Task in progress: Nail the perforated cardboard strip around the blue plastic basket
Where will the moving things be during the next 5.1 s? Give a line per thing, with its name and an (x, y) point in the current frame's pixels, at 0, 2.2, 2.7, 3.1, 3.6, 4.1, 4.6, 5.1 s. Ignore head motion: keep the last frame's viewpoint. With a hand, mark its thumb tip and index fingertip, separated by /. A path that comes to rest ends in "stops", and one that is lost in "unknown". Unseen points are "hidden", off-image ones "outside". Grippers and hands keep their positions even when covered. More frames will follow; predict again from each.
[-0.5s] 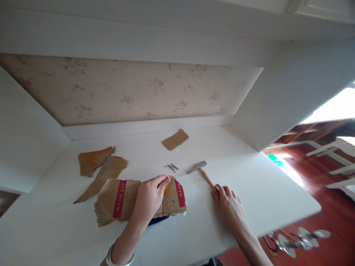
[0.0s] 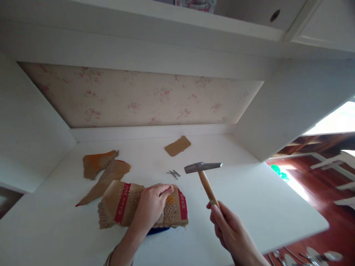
wooden-handled hammer: (210, 192) hidden hidden hidden (210, 194) (212, 197) (215, 202) (219, 208)
left hand: (171, 189)/(174, 190) (174, 196)/(173, 185) (174, 198)/(172, 178) (174, 198)/(172, 178) (165, 187)/(170, 180) (164, 186)/(169, 181) (163, 185)/(169, 181) (162, 183)/(165, 179)

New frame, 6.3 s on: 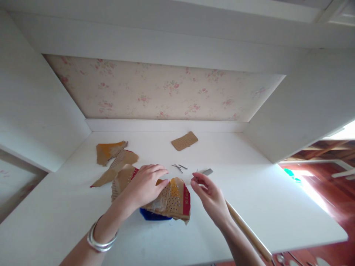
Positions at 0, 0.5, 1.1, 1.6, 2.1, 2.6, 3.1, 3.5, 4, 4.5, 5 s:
blue plastic basket: (155, 214) (164, 218) (164, 217) (164, 217) (164, 217) (162, 218) stops
small steel nail: (197, 171) (177, 181) (173, 181) (174, 181) (178, 179) (179, 180) (175, 181) stops
left hand: (168, 180)/(170, 175) (177, 189)/(178, 182) (175, 189)/(176, 180) (176, 189)/(176, 180) (171, 184)/(176, 178) (171, 182)/(176, 180) (169, 183)/(174, 181) (169, 183)/(174, 181) (168, 181)/(178, 175) (169, 182)/(176, 178) (169, 182)/(177, 178)
right hand: (194, 180)/(192, 176) (182, 177)/(177, 182) (176, 179)/(171, 185) (178, 178)/(172, 182) (183, 178)/(177, 181) (184, 179)/(177, 181) (180, 181)/(172, 184) stops

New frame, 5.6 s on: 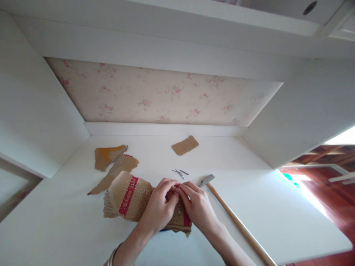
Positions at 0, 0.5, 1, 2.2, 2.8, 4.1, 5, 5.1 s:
wooden-handled hammer: (227, 210) (227, 210) (227, 210) (217, 196) (208, 204) (200, 211) stops
left hand: (174, 193)/(181, 186) (178, 188)/(181, 189) (176, 188)/(178, 190) (177, 189)/(178, 190) (178, 190)/(180, 192) (178, 191)/(180, 198) (180, 193)/(176, 201) (180, 194)/(175, 201)
right hand: (180, 190)/(173, 193) (178, 194)/(175, 193) (220, 206)/(222, 198) (216, 199)/(211, 206) (211, 214)/(210, 229) (199, 220)/(204, 236) (203, 222)/(206, 236) (202, 222)/(205, 236)

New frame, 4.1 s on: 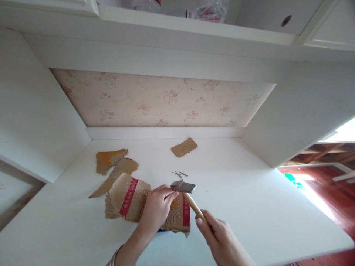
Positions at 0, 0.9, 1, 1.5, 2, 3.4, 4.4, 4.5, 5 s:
wooden-handled hammer: (197, 211) (200, 211) (200, 212) (196, 211) (199, 214) (204, 206) (224, 195) (224, 195) (232, 205)
left hand: (177, 192)/(179, 199) (178, 194)/(175, 201) (179, 195)/(174, 202) (179, 198)/(178, 193) (178, 198)/(179, 188) (177, 197)/(176, 183) (165, 231)/(173, 222) (167, 234)/(176, 227) (169, 232)/(179, 226)
right hand: (197, 218)/(202, 234) (200, 220)/(204, 235) (200, 221)/(203, 235) (198, 222)/(200, 232) (200, 227)/(199, 230) (204, 219)/(202, 221) (227, 201)/(225, 195) (227, 199)/(226, 194) (189, 176)/(188, 172)

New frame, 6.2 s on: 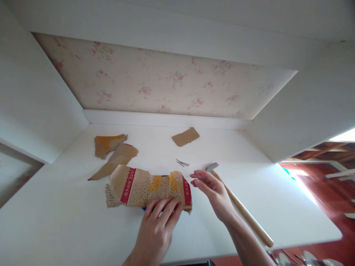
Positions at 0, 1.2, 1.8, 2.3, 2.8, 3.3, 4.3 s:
wooden-handled hammer: (231, 196) (231, 196) (231, 196) (231, 196) (223, 185) (221, 189) (208, 201)
small steel nail: (192, 182) (181, 188) (186, 185) (182, 186) stops
left hand: (172, 216)/(184, 205) (180, 213)/(185, 205) (182, 188)/(185, 181) (180, 186)/(184, 187) (180, 189)/(184, 191) (179, 188)/(183, 191) (179, 187)/(181, 192)
right hand: (197, 179)/(193, 176) (186, 188)/(180, 188) (187, 188)/(184, 178) (195, 190)/(197, 178) (221, 188)/(222, 182) (223, 192)/(212, 193) (210, 208)/(202, 217)

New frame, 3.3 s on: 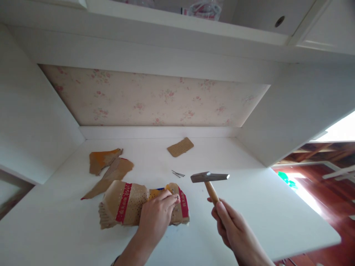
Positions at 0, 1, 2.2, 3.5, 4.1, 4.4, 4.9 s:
wooden-handled hammer: (214, 197) (202, 210) (198, 210) (197, 209) (200, 206) (198, 208) (205, 200)
left hand: (175, 200)/(178, 203) (175, 199)/(177, 205) (175, 200)/(176, 205) (182, 207)/(177, 200) (182, 207)/(177, 194) (181, 207)/(177, 192) (181, 206)/(175, 190)
right hand: (215, 200)/(207, 202) (202, 217)/(197, 228) (201, 216)/(199, 231) (199, 216)/(201, 231) (201, 214)/(204, 231) (201, 217)/(203, 232) (206, 208)/(205, 217)

